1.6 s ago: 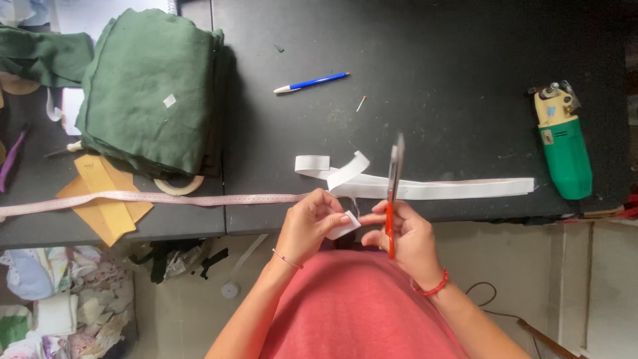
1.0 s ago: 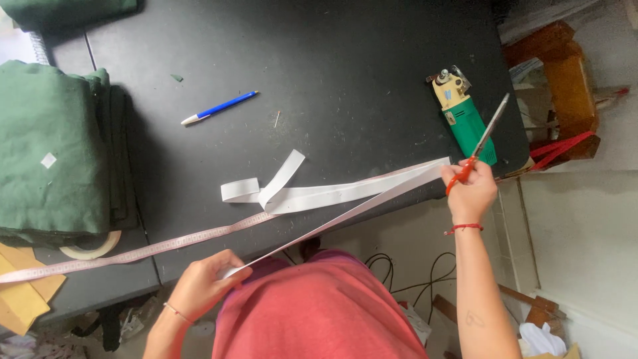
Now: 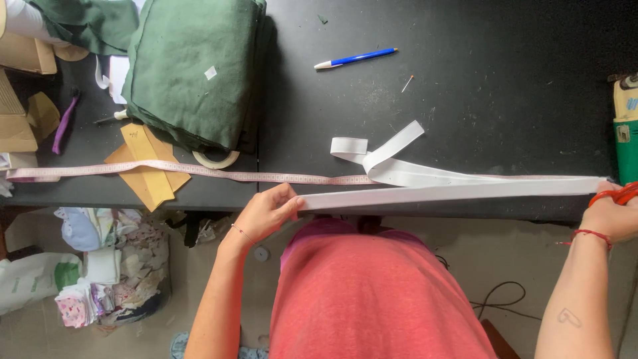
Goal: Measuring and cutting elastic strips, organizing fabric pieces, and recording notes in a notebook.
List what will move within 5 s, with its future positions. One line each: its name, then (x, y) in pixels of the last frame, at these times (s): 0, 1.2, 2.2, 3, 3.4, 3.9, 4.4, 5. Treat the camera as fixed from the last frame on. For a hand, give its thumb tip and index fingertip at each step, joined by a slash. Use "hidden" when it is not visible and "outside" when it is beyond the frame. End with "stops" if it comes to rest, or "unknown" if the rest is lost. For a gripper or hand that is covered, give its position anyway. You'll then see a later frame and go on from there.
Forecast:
orange-handled scissors: (618, 194) (410, 225) (393, 219) (390, 217) (431, 179) outside (614, 199) (609, 198)
white elastic strip: (449, 191) (453, 184) (460, 173) (441, 170) stops
white elastic strip: hidden hidden hidden hidden (398, 219) (472, 204) (453, 201) (436, 192)
left hand: (302, 200)/(290, 213) (366, 170)/(365, 164) (366, 186)/(342, 182) (366, 194)/(337, 187) (406, 211)/(381, 198) (345, 225)/(328, 233) (300, 208)/(288, 215) (281, 191)/(279, 190)
right hand: (605, 186)/(609, 187) (426, 258)/(404, 252) (399, 256)/(386, 238) (383, 257)/(387, 226) (401, 208)/(416, 191) (621, 190)/outside (611, 194)/(615, 192) (603, 191)/(609, 192)

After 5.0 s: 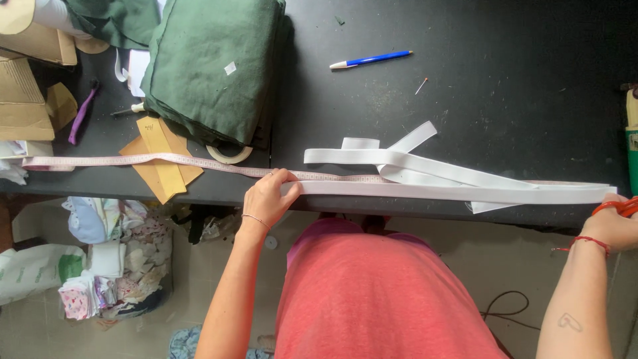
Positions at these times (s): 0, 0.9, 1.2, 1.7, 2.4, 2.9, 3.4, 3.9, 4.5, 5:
orange-handled scissors: (620, 206) (422, 213) (403, 202) (410, 194) outside (633, 200) (636, 200) (422, 232) (370, 203) (449, 138)
white elastic strip: (449, 193) (516, 196) (519, 199) (515, 198) (515, 198) (515, 198) hidden hidden hidden hidden
white elastic strip: hidden hidden hidden hidden (451, 204) (459, 193) (453, 190) (472, 185) (473, 184) (446, 184)
left hand: (295, 187)/(293, 186) (367, 151)/(365, 151) (375, 164)/(374, 165) (375, 171)/(374, 172) (348, 215)/(336, 224) (315, 195)/(311, 198) (301, 188)/(299, 188) (329, 162)/(332, 166) (341, 173)/(342, 175) (291, 215)/(295, 213)
right hand: (614, 200)/(620, 201) (456, 240)/(409, 240) (408, 232)/(389, 218) (390, 232)/(399, 210) (626, 199)/outside (613, 188)/(623, 192) (613, 191)/(622, 195) (451, 251)/(415, 263) (360, 235)/(368, 219) (446, 170)/(453, 144)

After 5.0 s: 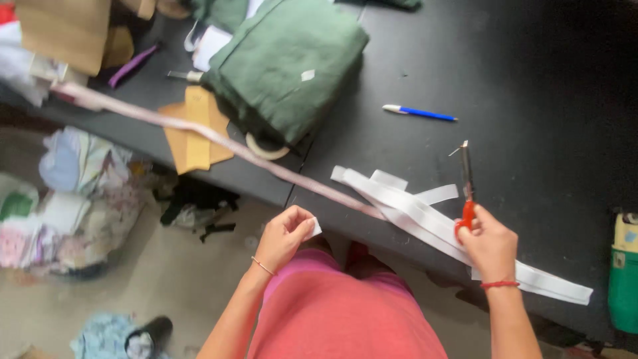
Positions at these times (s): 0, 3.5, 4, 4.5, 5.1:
small roll of white elastic: (251, 242) hidden hidden hidden (123, 182)

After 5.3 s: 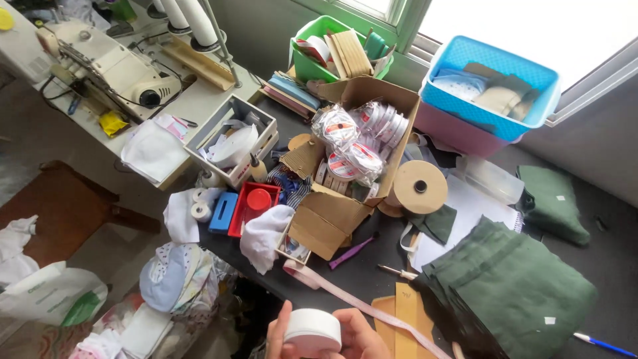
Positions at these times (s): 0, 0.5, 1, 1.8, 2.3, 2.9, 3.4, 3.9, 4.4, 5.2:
small roll of white elastic: (313, 331) (310, 279) (300, 259) (401, 274) outside outside outside outside outside outside
left hand: (289, 342)/(287, 307) (302, 274)/(303, 275) (292, 256)/(300, 242) (376, 272)/(397, 259) outside outside outside outside outside outside
right hand: (318, 350)/(325, 325) (297, 281)/(308, 253) (294, 273)/(300, 249) (394, 293)/(404, 266) outside outside outside outside outside outside

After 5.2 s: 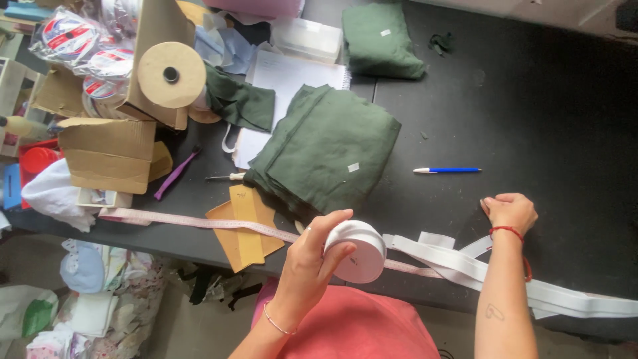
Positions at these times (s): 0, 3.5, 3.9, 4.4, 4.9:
small roll of white elastic: (355, 252) (309, 244) (301, 244) (190, 236) (184, 221)
left hand: (350, 244)/(348, 219) (295, 248)/(320, 232) (272, 274)/(249, 266) (112, 261)/(101, 257) (49, 201)/(28, 168)
right hand: (486, 202)/(495, 199) (307, 268)/(311, 265) (287, 262)/(289, 268) (140, 255)/(140, 248) (149, 209)/(152, 178)

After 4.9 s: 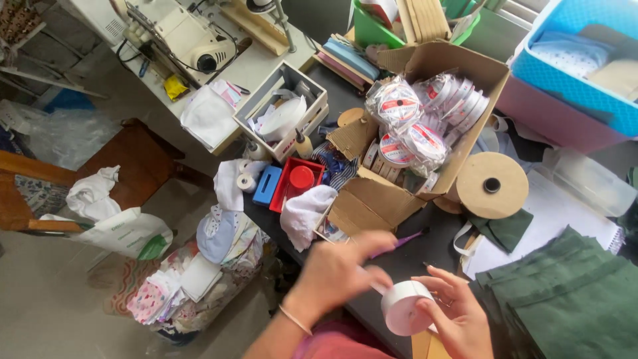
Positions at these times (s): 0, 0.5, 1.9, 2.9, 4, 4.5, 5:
small roll of white elastic: (408, 307) (412, 291) stops
large roll of white elastic: (283, 119) (292, 106) (448, 322) outside outside outside outside
left hand: (394, 281)/(391, 242) (286, 123)/(297, 91) (426, 296)/(430, 287) outside outside outside outside
right hand: (421, 302)/(430, 271) (423, 288)/(438, 269) (544, 338)/(534, 322) outside outside outside outside

